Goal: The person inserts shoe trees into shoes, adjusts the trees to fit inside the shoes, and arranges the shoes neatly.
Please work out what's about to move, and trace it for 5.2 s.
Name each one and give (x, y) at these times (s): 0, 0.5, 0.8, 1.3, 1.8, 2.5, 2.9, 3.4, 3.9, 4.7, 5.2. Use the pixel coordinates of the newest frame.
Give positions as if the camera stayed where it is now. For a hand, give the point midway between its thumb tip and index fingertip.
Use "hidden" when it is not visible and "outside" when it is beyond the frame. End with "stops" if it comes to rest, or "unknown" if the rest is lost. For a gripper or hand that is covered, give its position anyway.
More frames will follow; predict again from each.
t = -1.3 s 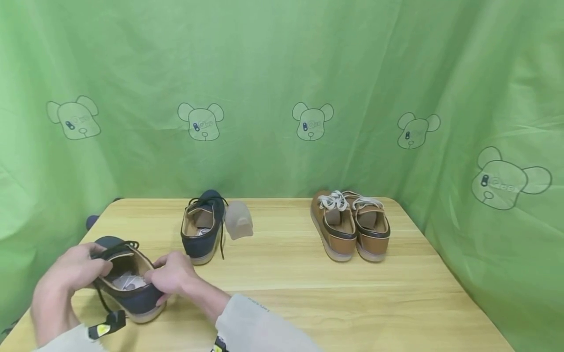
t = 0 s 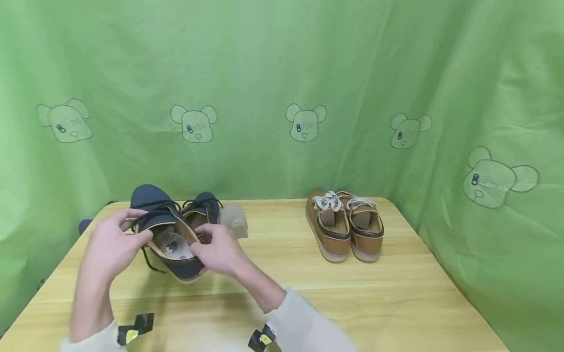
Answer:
navy lace-up shoe: (167, 235) (203, 229) (220, 239) (247, 249) (260, 251) (273, 252) (276, 255) (277, 262) (272, 263) stops
left hand: (166, 221) (204, 218) (221, 221) (247, 230) (260, 233) (274, 231) (274, 231) (276, 238) stops
right hand: (206, 240) (236, 236) (248, 240) (273, 237) (286, 240) (302, 248) (310, 249) (307, 254) (301, 256) (290, 233) (289, 234)

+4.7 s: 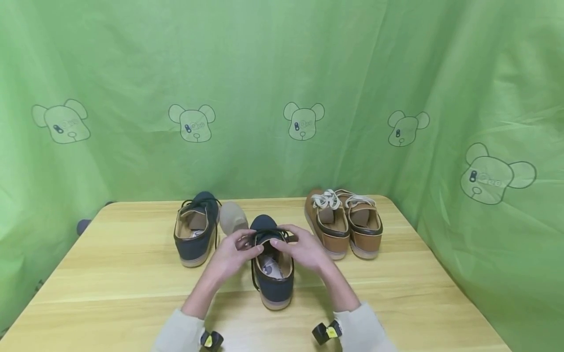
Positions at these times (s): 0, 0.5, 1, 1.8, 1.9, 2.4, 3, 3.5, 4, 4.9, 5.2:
left hand: (273, 238) (271, 236) (271, 236) (271, 236) (270, 237) (270, 234) (254, 210) (257, 212) (257, 216) stops

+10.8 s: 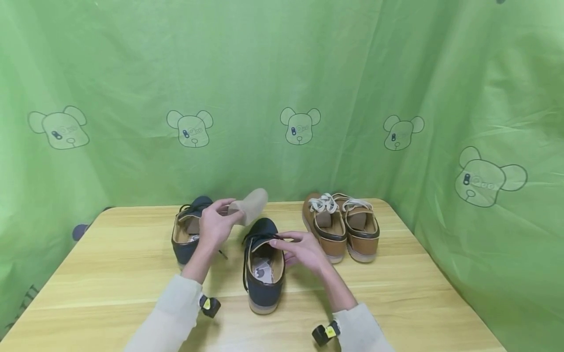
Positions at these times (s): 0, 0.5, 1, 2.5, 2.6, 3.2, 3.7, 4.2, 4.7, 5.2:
beige shoe tree: (250, 206) (255, 208) (257, 221) (237, 247) (238, 249) (244, 260) (247, 263) (249, 262) (252, 263) (256, 263)
left hand: (254, 206) (258, 209) (258, 218) (235, 236) (235, 238) (242, 246) (246, 249) (249, 250) (252, 251) (260, 253)

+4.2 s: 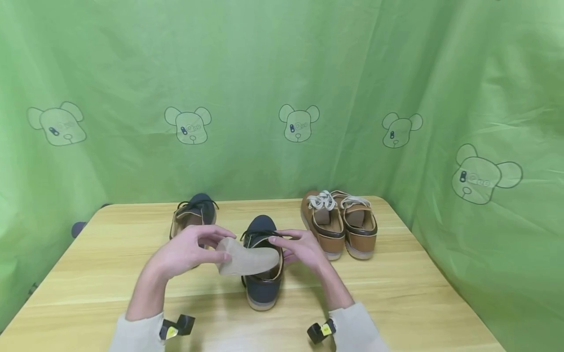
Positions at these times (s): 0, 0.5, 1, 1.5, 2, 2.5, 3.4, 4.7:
beige shoe tree: (247, 259) (250, 259) (254, 260) (256, 259) (260, 259) (262, 259) (262, 261) (261, 255)
left hand: (247, 247) (250, 248) (258, 250) (262, 250) (269, 249) (274, 250) (275, 255) (264, 247)

